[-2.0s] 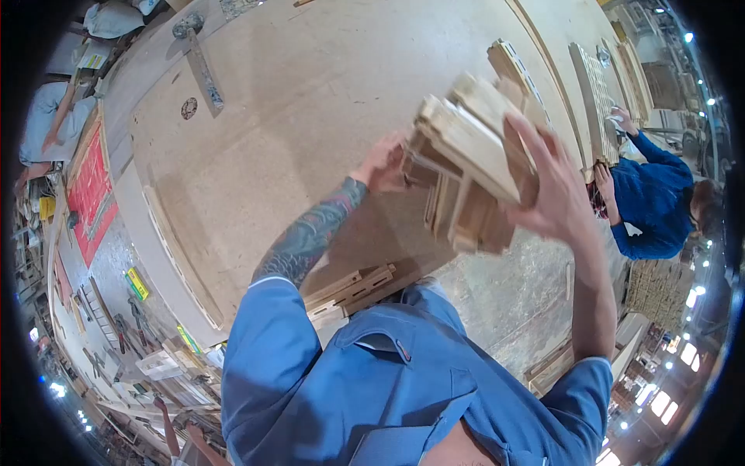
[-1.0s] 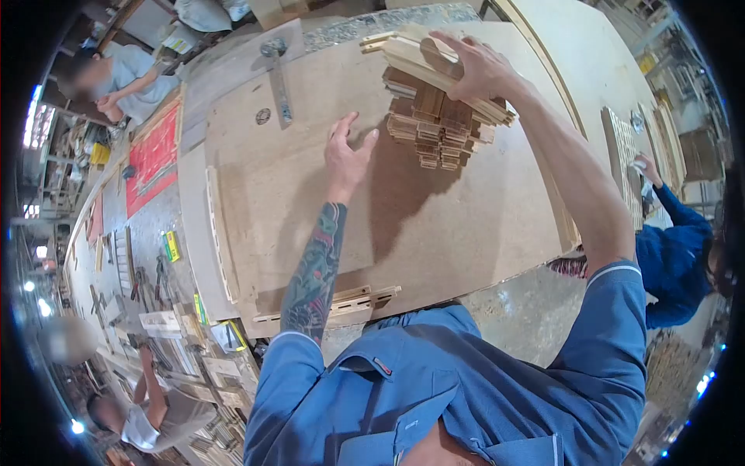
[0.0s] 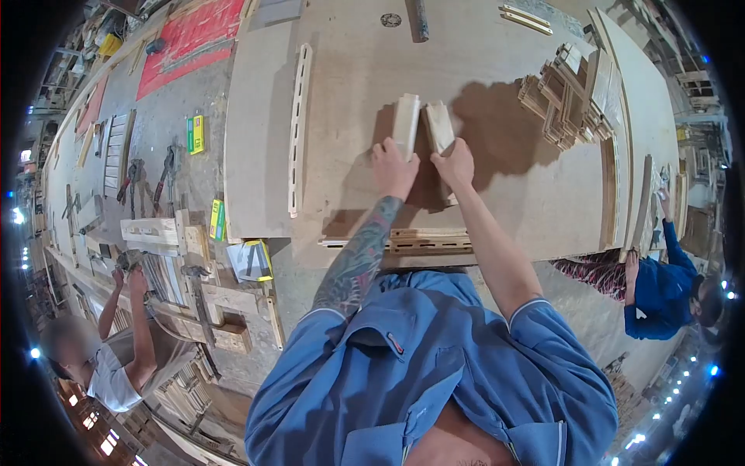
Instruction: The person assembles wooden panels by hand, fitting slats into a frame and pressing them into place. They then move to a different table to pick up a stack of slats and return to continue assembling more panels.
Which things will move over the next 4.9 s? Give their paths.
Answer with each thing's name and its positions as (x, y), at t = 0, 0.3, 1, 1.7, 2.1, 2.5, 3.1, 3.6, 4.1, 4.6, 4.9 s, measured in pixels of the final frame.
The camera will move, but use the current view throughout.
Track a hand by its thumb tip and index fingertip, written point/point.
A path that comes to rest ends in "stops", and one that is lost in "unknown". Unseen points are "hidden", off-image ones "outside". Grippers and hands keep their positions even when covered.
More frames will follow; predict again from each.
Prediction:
short wooden slat: (405, 128) (381, 130) (359, 139) (376, 183) (356, 216) hidden hidden hidden hidden hidden hidden
short wooden slat: hidden hidden (387, 146) (387, 146) (387, 146) (387, 146) (352, 141) (369, 174) (390, 216) hidden hidden
short wooden slat: (440, 134) (468, 140) (488, 147) (495, 156) stops
left hand: (416, 156)/(390, 144) (399, 151)/(374, 140) (360, 149)/(352, 144) (379, 170)/(371, 160) (267, 239)/(262, 217) (368, 258)/(363, 241) (370, 258)/(347, 237) (383, 240)/(365, 211) (367, 239)/(352, 203) (388, 247)/(375, 209) (398, 250)/(383, 218)
right hand: (433, 155)/(454, 144) (454, 153)/(470, 149) (486, 156)/(504, 151) (461, 176)/(459, 159) (353, 234)/(353, 226) (341, 259)/(337, 249) (356, 187)/(356, 160) (370, 211)/(380, 201) (368, 253)/(367, 238) (372, 253)/(373, 246) (371, 254)/(369, 245)

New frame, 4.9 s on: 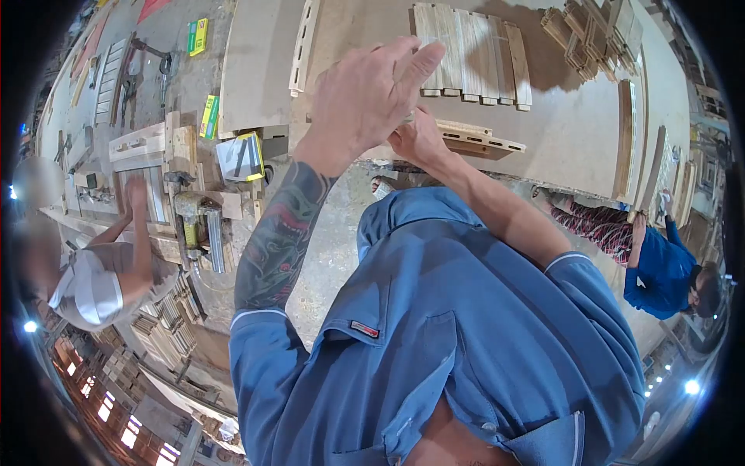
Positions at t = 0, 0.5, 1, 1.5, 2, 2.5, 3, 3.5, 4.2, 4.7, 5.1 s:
short wooden slat: (427, 35) (427, 35) (402, 31) (449, 91) (367, 106) hidden hidden hidden hidden hidden hidden
short wooden slat: (448, 49) (448, 49) (448, 49) (448, 49) (448, 49) (409, 41) (443, 87) (411, 124) hidden hidden hidden
short wooden slat: (468, 54) (468, 54) (468, 54) (468, 54) (468, 54) (468, 54) (468, 54) (468, 54) (421, 52) (504, 113) hidden
left hand: (436, 57)/(412, 46) (413, 68)/(396, 67) (417, 72)/(396, 73) (418, 72)/(393, 72) (386, 48)/(362, 36) (410, 86)/(366, 57) (411, 84)/(362, 55) (408, 81)/(360, 59) (405, 74)/(362, 57) (405, 72)/(366, 54) (543, 86)/(519, 62)
right hand: (382, 131)/(382, 119) (399, 132)/(388, 111) (406, 81)/(419, 46) (411, 123)/(412, 115) (386, 130)/(390, 118) (421, 89)/(424, 63) (420, 118)/(413, 107) (408, 141)/(407, 121) (446, 84)/(455, 63) (464, 124)/(463, 115) (442, 138)/(441, 125)

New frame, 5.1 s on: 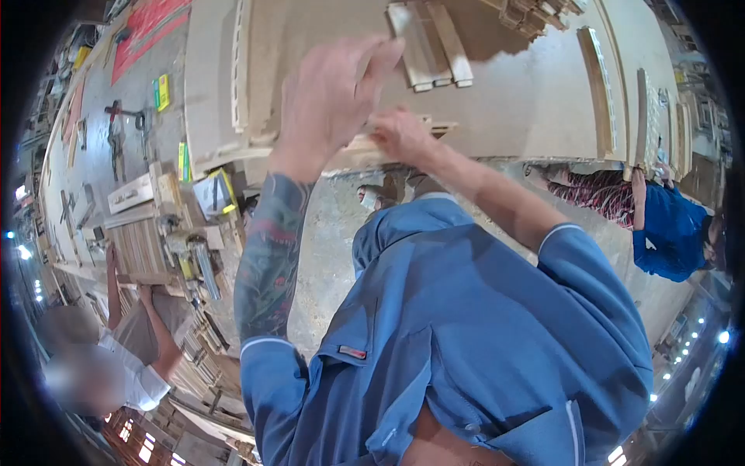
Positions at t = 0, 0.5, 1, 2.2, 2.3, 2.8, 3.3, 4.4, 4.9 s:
short wooden slat: (410, 47) (410, 47) (410, 47) (454, 63) (457, 79) (450, 118) hidden hidden hidden
short wooden slat: (432, 44) (432, 44) (432, 44) (432, 44) (432, 44) (432, 44) (432, 44) (482, 87) (453, 114)
short wooden slat: (452, 44) (447, 30) (429, 88) (401, 126) (401, 126) (401, 126) hidden hidden hidden
left hand: (396, 54)/(377, 40) (398, 64)/(373, 66) (398, 70)/(377, 72) (404, 76)/(377, 65) (405, 77)/(378, 65) (400, 76)/(370, 64) (516, 75)/(502, 49) (495, 78)/(471, 75) (502, 54)/(476, 43)
right hand: (370, 138)/(366, 126) (444, 53)/(463, 46) (403, 115)/(400, 103) (426, 107)/(422, 99) (426, 114)/(420, 107) (425, 137)/(423, 125) (419, 137)/(418, 120) (456, 118)/(451, 111) (443, 130)/(443, 125)

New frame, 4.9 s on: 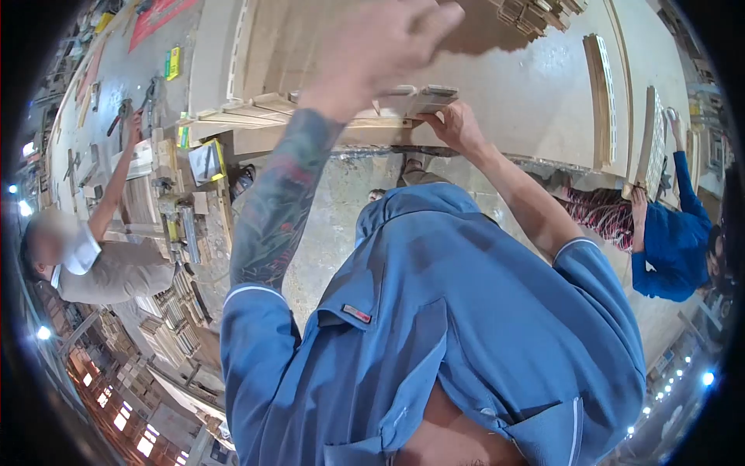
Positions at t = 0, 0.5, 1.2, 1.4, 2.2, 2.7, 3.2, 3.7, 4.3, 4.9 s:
slotted wooden rail (panel base): (347, 121) (303, 93) (253, 19) outside outside outside outside hidden hidden hidden
pair of slotted wooden rails: (603, 99) (603, 99) (603, 99) (603, 99) (603, 99) (602, 93) (503, 96) (268, 18) (254, 23) (254, 23)
left hand: (445, 19)/(430, 16) (203, 190)/(250, 153) (273, 78)/(298, 74) (261, 51)/(280, 46) (350, 51)/(353, 53) (486, 82)/(479, 77) (486, 96)/(479, 79) (261, 50)/(242, 50) (329, 126)/(337, 108) outside
right hand: (420, 114)/(421, 110) (416, 78)/(399, 65) (427, 82)/(442, 61) (425, 83)/(444, 63) (436, 89)/(444, 71) (604, 149)/(613, 149) (493, 129)/(492, 117) (397, 118)/(398, 104) (528, 46)/(533, 45) outside

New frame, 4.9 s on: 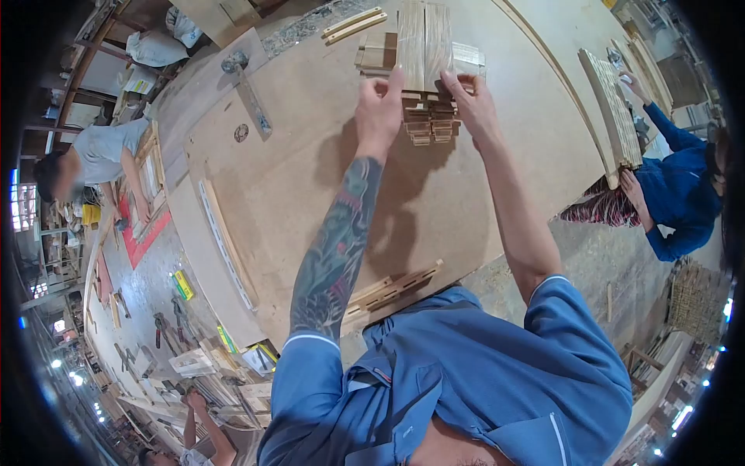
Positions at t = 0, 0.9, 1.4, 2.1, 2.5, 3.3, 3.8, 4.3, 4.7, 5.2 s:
short wooden slat: (411, 44) (322, 214) (308, 223) (281, 246) (311, 314) hidden hidden hidden hidden hidden
pale wooden slat: hidden hidden hidden (291, 252) (291, 252) (291, 252) (265, 275) (299, 300) hidden hidden
short wooden slat: hidden hidden hidden (302, 249) (302, 249) (302, 249) (302, 249) (302, 249) (302, 249) (273, 276)
short wooden slat: (438, 47) (363, 189) (357, 201) (385, 189) (393, 199) stops
left hand: (401, 77)/(388, 86) (343, 237)/(312, 234) (326, 240)/(302, 239) (294, 257)/(279, 259) (295, 306)/(292, 290) (281, 344)/(283, 336) (282, 349)/(274, 337) (258, 360)/(241, 338) (283, 353)/(271, 331) (291, 349)/(286, 336)
right hand: (444, 75)/(457, 79) (368, 220)/(385, 195) (367, 223)/(382, 209) (391, 208)/(405, 190) (299, 311)/(298, 292) (294, 346)/(285, 339) (308, 283)/(293, 266) (314, 326)/(307, 313) (330, 330)/(323, 323) (307, 278)/(300, 263)

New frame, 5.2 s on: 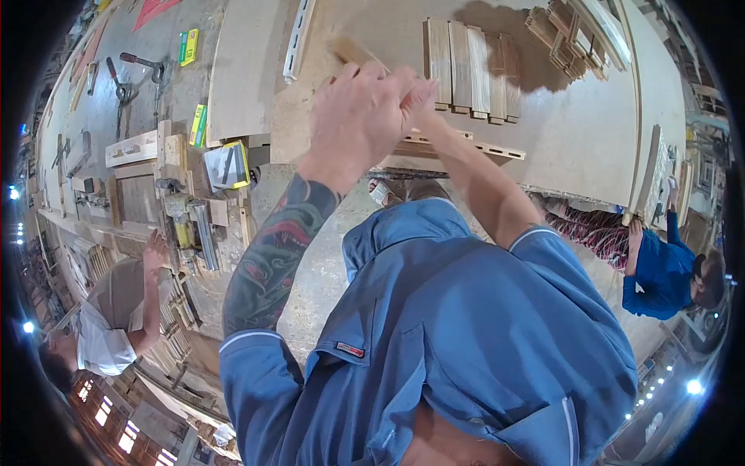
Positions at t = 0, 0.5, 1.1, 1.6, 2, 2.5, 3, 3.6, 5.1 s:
short wooden slat: (354, 54) (427, 120) hidden hidden hidden hidden hidden hidden hidden
short wooden slat: (439, 61) (439, 61) (435, 49) (472, 82) (432, 132) hidden hidden hidden hidden
short wooden slat: (460, 66) (460, 66) (460, 66) (460, 66) (460, 66) (382, 61) (476, 104) hidden hidden
short wooden slat: (497, 77) (497, 77) (497, 77) (497, 77) (497, 77) (497, 77) (497, 77) (499, 61) hidden
left hand: (423, 90)/(403, 81) (427, 83)/(402, 74) (449, 89)/(410, 84) (454, 94)/(405, 88) (460, 85)/(419, 80) (485, 92)/(455, 87) (487, 98)/(455, 91) (529, 109)/(501, 101) (561, 123)/(523, 102)
right hand: (388, 80)/(394, 61) (412, 142)/(413, 131) (427, 94)/(429, 67) (431, 122)/(427, 113) (420, 149)/(417, 134) (421, 96)/(419, 71) (443, 133)/(442, 123) (483, 97)/(487, 81) (477, 150)/(473, 134)

